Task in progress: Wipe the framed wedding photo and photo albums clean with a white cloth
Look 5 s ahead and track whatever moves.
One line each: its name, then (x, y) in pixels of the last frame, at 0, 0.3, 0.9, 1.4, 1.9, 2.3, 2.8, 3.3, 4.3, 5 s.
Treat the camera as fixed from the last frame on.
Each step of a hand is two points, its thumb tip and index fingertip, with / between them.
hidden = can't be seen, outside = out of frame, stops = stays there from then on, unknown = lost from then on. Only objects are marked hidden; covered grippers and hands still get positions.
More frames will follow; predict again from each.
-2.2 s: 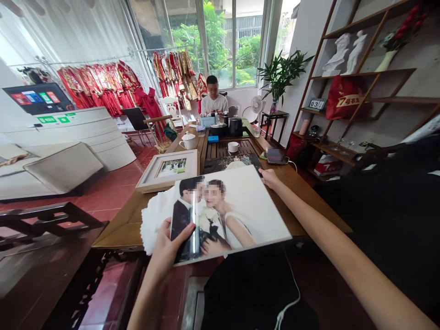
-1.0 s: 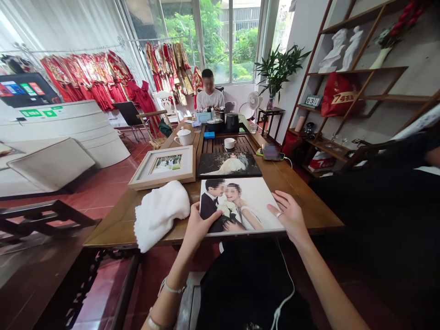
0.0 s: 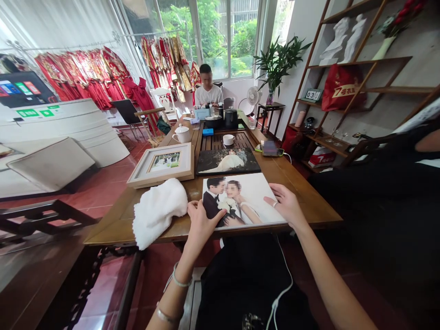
white cloth: (159, 209) (159, 209) (160, 208) (163, 199) (203, 204) (202, 204) (183, 212) (207, 196) (212, 184) (217, 199)
left hand: (223, 210)/(207, 203) (223, 208)/(207, 194) (187, 210)/(180, 196) (165, 210)/(166, 196) (213, 220)/(209, 200) (205, 210)/(205, 203) (200, 228)/(197, 211) (219, 209)/(218, 192) (223, 197)/(226, 180) (231, 213)/(233, 190)
right hand: (263, 197)/(266, 186) (265, 196)/(266, 185) (263, 197)/(260, 186) (263, 196)/(257, 187) stops

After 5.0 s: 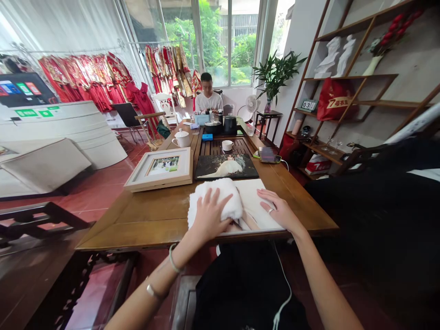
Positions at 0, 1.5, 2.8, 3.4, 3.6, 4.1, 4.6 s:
white cloth: (215, 204) (245, 183) (226, 189) (214, 220) (213, 203) (214, 190) (220, 222)
left hand: (229, 219)/(232, 196) (253, 196)/(260, 181) (241, 208)/(243, 185) (226, 245)/(233, 213) (227, 219)/(230, 195) (227, 205)/(229, 185) (238, 246)/(240, 214)

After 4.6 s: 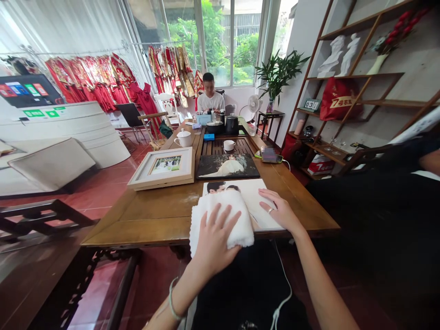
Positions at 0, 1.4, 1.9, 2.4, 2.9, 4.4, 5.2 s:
white cloth: (221, 221) (237, 186) (240, 204) (244, 183) (221, 196) (242, 227) (235, 186)
left hand: (239, 245)/(241, 213) (254, 200)/(253, 181) (255, 229)/(260, 201) (258, 197)/(261, 180) (235, 211)/(239, 190) (263, 253)/(264, 219) (251, 202)/(250, 182)

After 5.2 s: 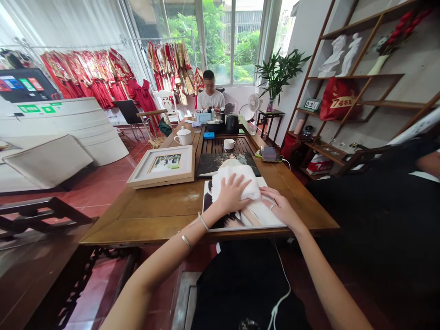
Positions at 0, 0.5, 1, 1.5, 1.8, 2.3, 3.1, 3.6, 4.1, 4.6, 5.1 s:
white cloth: (235, 185) (237, 232) (221, 189) (244, 180) (243, 189) (249, 204) (236, 217) (212, 184) (217, 220) (221, 186) (232, 221)
left hand: (251, 201)/(251, 181) (251, 264)/(261, 227) (237, 204)/(236, 185) (255, 194)/(261, 178) (259, 204)/(259, 185) (270, 229)/(268, 202) (255, 240)/(257, 211) (223, 197)/(226, 180) (228, 243)/(237, 213) (234, 200)/(236, 181) (246, 248)/(256, 217)

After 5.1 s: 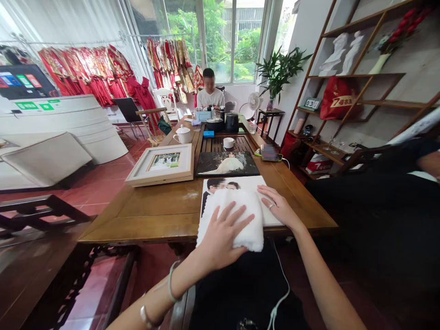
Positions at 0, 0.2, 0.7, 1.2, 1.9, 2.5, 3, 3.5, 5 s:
white cloth: (231, 220) (215, 213) (227, 184) (244, 220) (239, 183) (237, 225) (223, 191) (224, 197) (227, 215)
left hand: (244, 247)/(255, 215) (228, 238)/(237, 209) (242, 199)/(244, 179) (261, 246)/(266, 214) (245, 196)/(257, 181) (252, 249)/(261, 219) (239, 203)/(238, 186) (238, 212)/(239, 192) (229, 233)/(238, 207)

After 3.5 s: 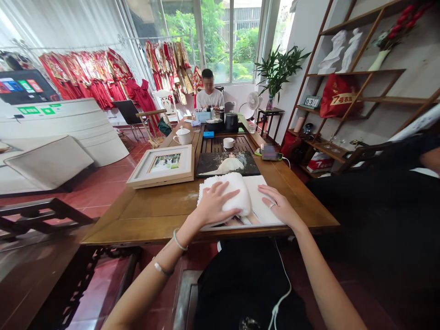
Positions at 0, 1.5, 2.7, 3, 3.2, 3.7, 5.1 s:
white cloth: (225, 197) (228, 215) (238, 215) (240, 192) (241, 184) (240, 196) (223, 202)
left hand: (240, 212)/(240, 192) (230, 233)/(239, 207) (243, 234)/(250, 208) (245, 205)/(251, 187) (244, 194)/(253, 181) (245, 210)/(253, 194) (229, 220)/(233, 198)

